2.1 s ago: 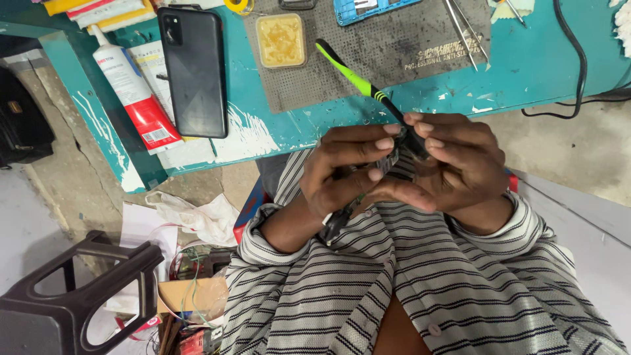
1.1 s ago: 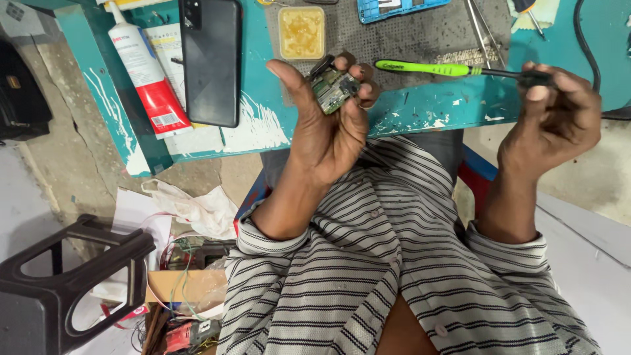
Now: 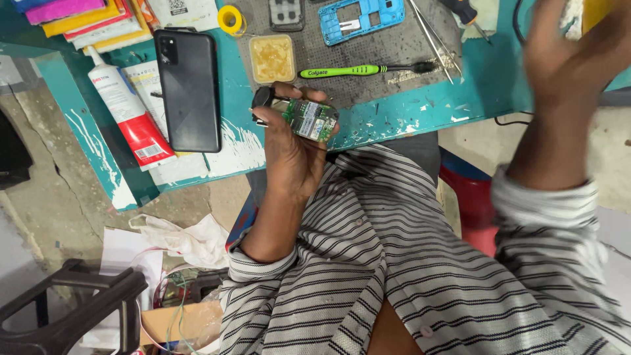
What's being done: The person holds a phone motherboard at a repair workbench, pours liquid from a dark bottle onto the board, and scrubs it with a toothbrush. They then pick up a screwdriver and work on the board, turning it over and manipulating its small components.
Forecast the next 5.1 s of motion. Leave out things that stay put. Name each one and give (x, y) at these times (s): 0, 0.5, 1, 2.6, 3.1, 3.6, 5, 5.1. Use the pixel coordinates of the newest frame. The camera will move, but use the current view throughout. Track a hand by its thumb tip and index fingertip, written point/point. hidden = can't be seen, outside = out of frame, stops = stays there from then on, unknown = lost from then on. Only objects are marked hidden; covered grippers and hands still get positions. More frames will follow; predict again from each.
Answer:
green phone motherboard: (299, 115) (301, 147) (310, 119) (328, 127) (302, 135) (287, 133) (330, 134) (327, 138)
green and black toothbrush: (369, 70) (369, 70) (369, 70) (369, 70) (369, 70) (369, 70) (392, 125) (379, 123)
left hand: (259, 112)/(295, 97) (306, 188)/(301, 121) (262, 115)/(311, 102) (312, 150)/(328, 110) (280, 147)/(301, 118) (249, 138)/(284, 118) (353, 135)/(343, 110) (351, 137)/(339, 114)

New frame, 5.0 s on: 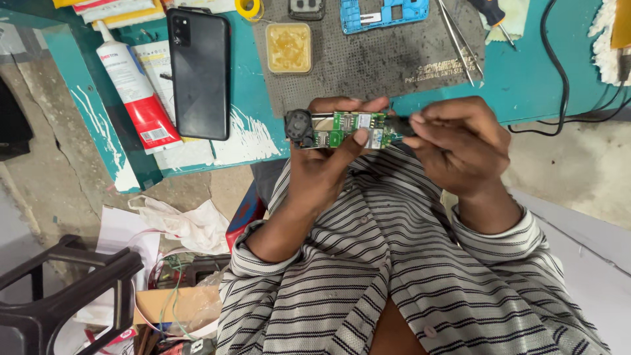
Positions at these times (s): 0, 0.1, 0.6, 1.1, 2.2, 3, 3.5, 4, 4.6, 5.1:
green phone motherboard: (341, 130) (338, 134) (335, 132) (344, 148) (342, 128) (346, 132) (345, 134) (320, 132) (342, 149) (337, 133)
green and black toothbrush: (406, 125) (393, 123) (403, 110) (381, 110) (408, 118) (419, 122) (404, 126) (440, 108) (411, 149) (443, 124)
left hand: (364, 133)/(356, 106) (363, 135)/(352, 110) (356, 125)/(341, 113) (368, 135)/(357, 124) (362, 123)/(352, 109) (357, 134)/(354, 109) (364, 134)/(358, 118) (339, 135)/(325, 122) (363, 141)/(350, 137) (356, 131)/(342, 99)
right hand: (404, 129)/(414, 119) (395, 127)/(404, 117) (409, 124)/(413, 112) (388, 123)/(394, 110) (406, 124)/(418, 109) (429, 125)/(429, 110) (407, 129)/(413, 119) (444, 116)/(452, 101) (388, 131)/(397, 124) (413, 124)/(423, 111)

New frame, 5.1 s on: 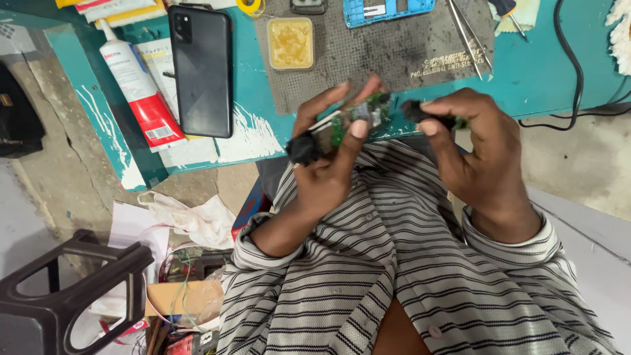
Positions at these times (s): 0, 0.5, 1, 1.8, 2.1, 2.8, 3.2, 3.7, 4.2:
green phone motherboard: (340, 129) (356, 137) (355, 133) (351, 135) (349, 133) (348, 138) (326, 122) (334, 132) (344, 119)
green and black toothbrush: (449, 120) (504, 107) (515, 108) (424, 144) (422, 148) (389, 108) (408, 107) (406, 123) (442, 119)
left hand: (360, 127)/(345, 95) (379, 134)/(353, 81) (376, 134)/(350, 73) (369, 129)/(327, 79) (368, 128)/(326, 80) (367, 132)/(325, 93) (345, 122)/(296, 70) (349, 135)/(304, 71) (352, 120)/(336, 51)
right hand: (419, 120)/(429, 107) (416, 122)/(423, 110) (438, 117)/(440, 106) (400, 125)/(398, 105) (396, 125)/(396, 104) (394, 126)/(393, 105) (410, 125)/(410, 106) (410, 134)/(408, 121) (440, 131)/(449, 107)

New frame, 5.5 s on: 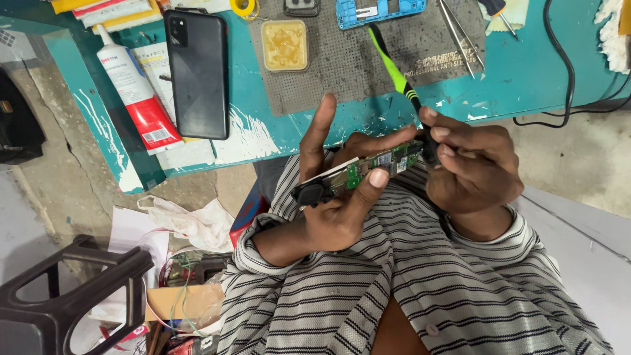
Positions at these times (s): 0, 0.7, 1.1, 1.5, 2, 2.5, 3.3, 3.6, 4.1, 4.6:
green phone motherboard: (359, 172) (358, 173) (358, 177) (360, 178) (354, 180) (354, 172) (335, 120) (336, 109) (354, 124) (358, 141)
green and black toothbrush: (407, 91) (394, 101) (382, 108) (390, 95) (387, 94) (390, 93) hidden hidden hidden hidden
left hand: (381, 172)/(328, 105) (379, 172)/(311, 110) (379, 173)/(308, 116) (381, 174)/(309, 119) (377, 172)/(302, 132) (375, 169)/(303, 127) (343, 125)/(305, 52) (331, 114)/(354, 43) (360, 128)/(349, 55) (377, 146)/(352, 73)
right hand: (436, 142)/(439, 145) (427, 146)/(440, 146) (427, 151)/(448, 140) (428, 148)/(444, 148) (426, 140)/(430, 146) (425, 140)/(429, 143) (418, 164)/(425, 161) (472, 179)/(473, 159) (460, 149)/(475, 132) (409, 151)/(434, 136)

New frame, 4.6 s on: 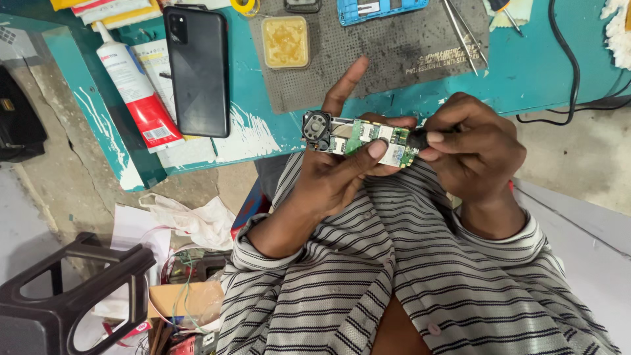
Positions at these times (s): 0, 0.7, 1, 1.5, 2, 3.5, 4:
green phone motherboard: (360, 139) (350, 146) (345, 142) (345, 135) (349, 126) (386, 125) (389, 121)
left hand: (380, 144)/(354, 70) (374, 142)/(321, 81) (368, 137)/(312, 80) (367, 131)/(310, 86) (369, 129)/(338, 80) (396, 153)/(396, 107) (392, 156)/(385, 141)
right hand: (411, 150)/(436, 134) (418, 117)/(433, 115) (413, 122)/(425, 119) (391, 132)/(395, 122) (408, 132)/(422, 99) (420, 139)/(430, 121) (394, 157)/(401, 141)

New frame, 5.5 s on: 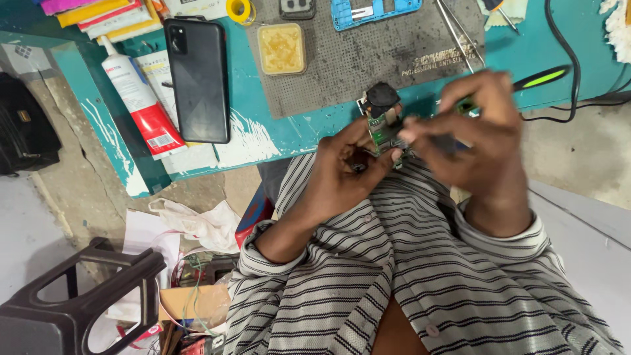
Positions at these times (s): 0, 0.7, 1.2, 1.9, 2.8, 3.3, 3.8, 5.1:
green phone motherboard: (385, 126) (379, 113) (374, 107) (364, 98) (335, 98) (358, 96) (375, 104) (357, 81)
green and black toothbrush: (475, 106) (472, 105) (518, 114) (492, 115) (526, 59) (545, 25) stops
left hand: (398, 154)/(393, 110) (388, 156)/(386, 108) (384, 143)/(374, 115) (375, 136)/(361, 88) (354, 133)/(339, 100) (373, 127)/(363, 124) (369, 125)/(323, 52) (346, 107)/(336, 82)
right hand: (397, 136)/(409, 126) (398, 152)/(408, 138) (430, 146)/(447, 126) (403, 147)/(407, 137) unknown

